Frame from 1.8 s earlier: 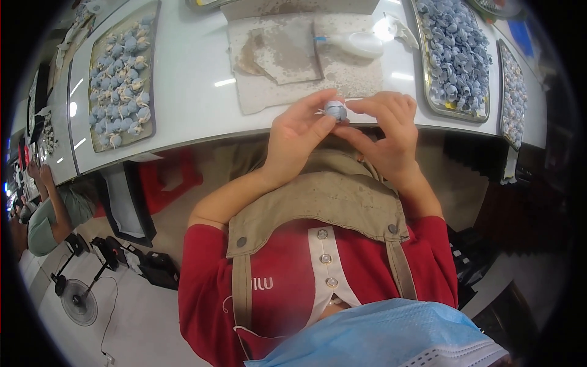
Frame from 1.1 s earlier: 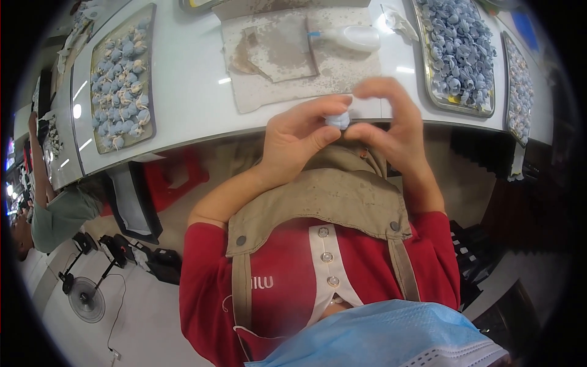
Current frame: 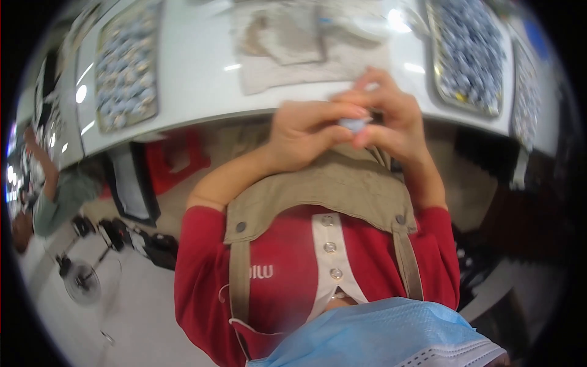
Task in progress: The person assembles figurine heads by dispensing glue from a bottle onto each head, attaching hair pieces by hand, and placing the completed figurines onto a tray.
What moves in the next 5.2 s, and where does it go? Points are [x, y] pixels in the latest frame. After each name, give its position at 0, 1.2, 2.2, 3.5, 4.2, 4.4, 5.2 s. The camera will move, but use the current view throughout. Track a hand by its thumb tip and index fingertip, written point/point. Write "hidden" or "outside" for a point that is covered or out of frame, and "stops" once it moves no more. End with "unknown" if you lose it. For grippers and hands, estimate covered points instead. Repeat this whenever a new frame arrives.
translucent glue bottle with blue nozzle: [363, 28] [377, 32] [403, 111] [388, 54] [375, 36] stops
figurine head with blue hair: hidden hidden [330, 102] [324, 96] [346, 108] [345, 108] [343, 116]
left hand: [348, 132]/[361, 113] outside [336, 118]/[333, 89] [327, 107]/[322, 82] [342, 118]/[349, 95] [343, 118]/[347, 95] [347, 132]/[348, 99]
right hand: [349, 142]/[349, 106] [390, 37]/[394, 17] [397, 117]/[415, 100] [390, 56]/[397, 49] [463, 74]/[470, 73] [464, 71]/[469, 71] [362, 145]/[350, 118]

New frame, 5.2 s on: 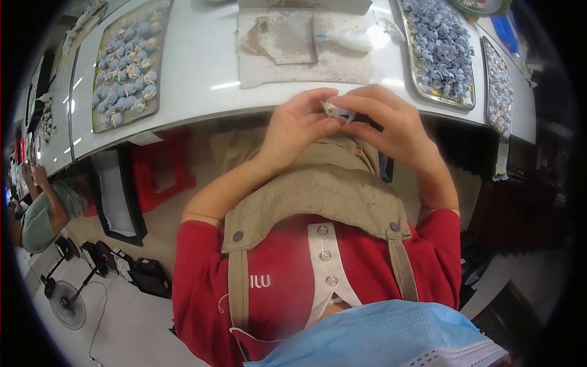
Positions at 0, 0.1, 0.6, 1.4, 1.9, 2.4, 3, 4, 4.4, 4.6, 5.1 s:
translucent glue bottle with blue nozzle: [356, 39] [356, 39] [356, 39] [356, 39] [356, 39] [356, 39] [356, 39] [349, 43] [347, 57] [372, 56] [387, 84]
figurine head with blue hair: [332, 107] [331, 108] [328, 92] [337, 105] [339, 110] [243, 84] [114, 54] hidden hidden hidden hidden
light blue hair piece: [343, 113] [332, 112] [328, 95] [337, 109] [340, 113] [244, 85] [114, 56] hidden hidden hidden hidden
figurine head with blue hair: hidden hidden hidden hidden hidden hidden hidden outside [316, 90] [320, 86] [317, 93]
left hand: [337, 120]/[334, 93] [335, 122]/[335, 92] [332, 105]/[331, 78] [337, 117]/[341, 96] [339, 121]/[347, 103] [247, 88]/[235, 72] [122, 41]/[116, 40] outside [316, 96]/[318, 73] [320, 93]/[318, 74] [318, 101]/[318, 83]
right hand: [352, 130]/[341, 102] [342, 128]/[328, 101] [341, 103]/[344, 89] [338, 122]/[328, 86] [341, 127]/[333, 95] [331, 96]/[327, 59] [375, 60]/[368, 52] [362, 47]/[363, 32] [352, 68]/[359, 48] [372, 64]/[375, 55] [399, 81]/[391, 79]

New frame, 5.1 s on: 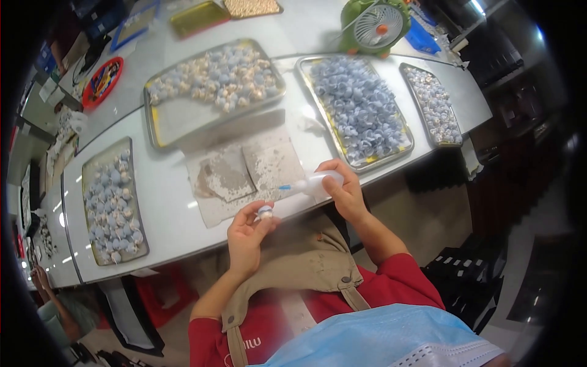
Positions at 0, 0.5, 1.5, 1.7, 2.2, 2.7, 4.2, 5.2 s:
translucent glue bottle with blue nozzle: [317, 183] [312, 175] [319, 195] [316, 199] [315, 197] [311, 196] [276, 163] [276, 163]
light blue hair piece: hidden hidden hidden hidden hidden hidden [366, 94] [278, 213]
right hand: [324, 179]/[320, 176] [315, 170]/[311, 168] [322, 198]/[327, 181] [315, 204]/[323, 184] [318, 199]/[324, 181] [311, 200]/[319, 183] [360, 94]/[366, 90] [281, 222]/[283, 204]

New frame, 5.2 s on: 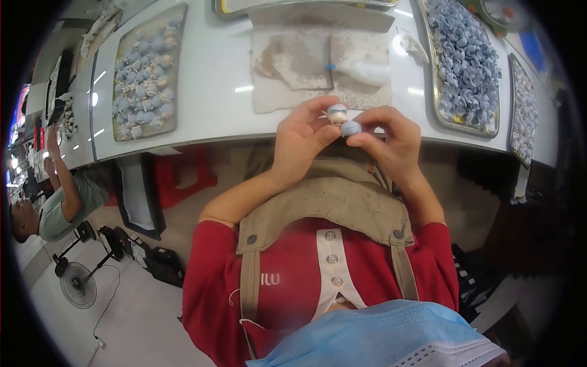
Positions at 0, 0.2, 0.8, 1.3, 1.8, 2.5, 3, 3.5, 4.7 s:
figurine head with blue hair: [337, 114] [338, 119] [334, 121] [345, 131] [346, 138] [347, 140] [343, 138] [338, 130] hidden
light blue hair piece: [350, 128] [342, 124] [334, 124] [345, 135] [346, 141] [347, 144] [343, 140] [338, 134] hidden
left hand: [335, 126]/[333, 98] [336, 130]/[339, 105] [335, 131]/[338, 109] [342, 141]/[348, 123] [344, 148]/[353, 123] [347, 155]/[357, 136] [339, 145]/[349, 130] [344, 148]/[349, 119] [151, 23]/[140, 23]
right hand: [350, 140]/[359, 120] [342, 135]/[351, 116] [347, 133]/[353, 121] [349, 144]/[341, 110] [349, 149]/[340, 111] [348, 151]/[335, 119] [350, 148]/[332, 117] [348, 138]/[331, 106] [370, 107]/[364, 89]

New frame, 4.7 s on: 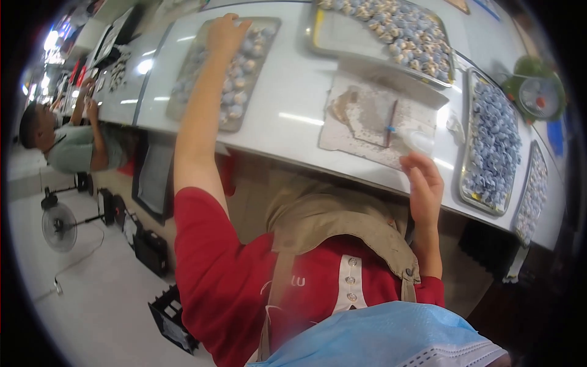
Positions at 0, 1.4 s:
left hand: [245, 19]/[235, 14] [367, 55]/[373, 43]
right hand: [414, 170]/[412, 154] [420, 149]/[429, 132]

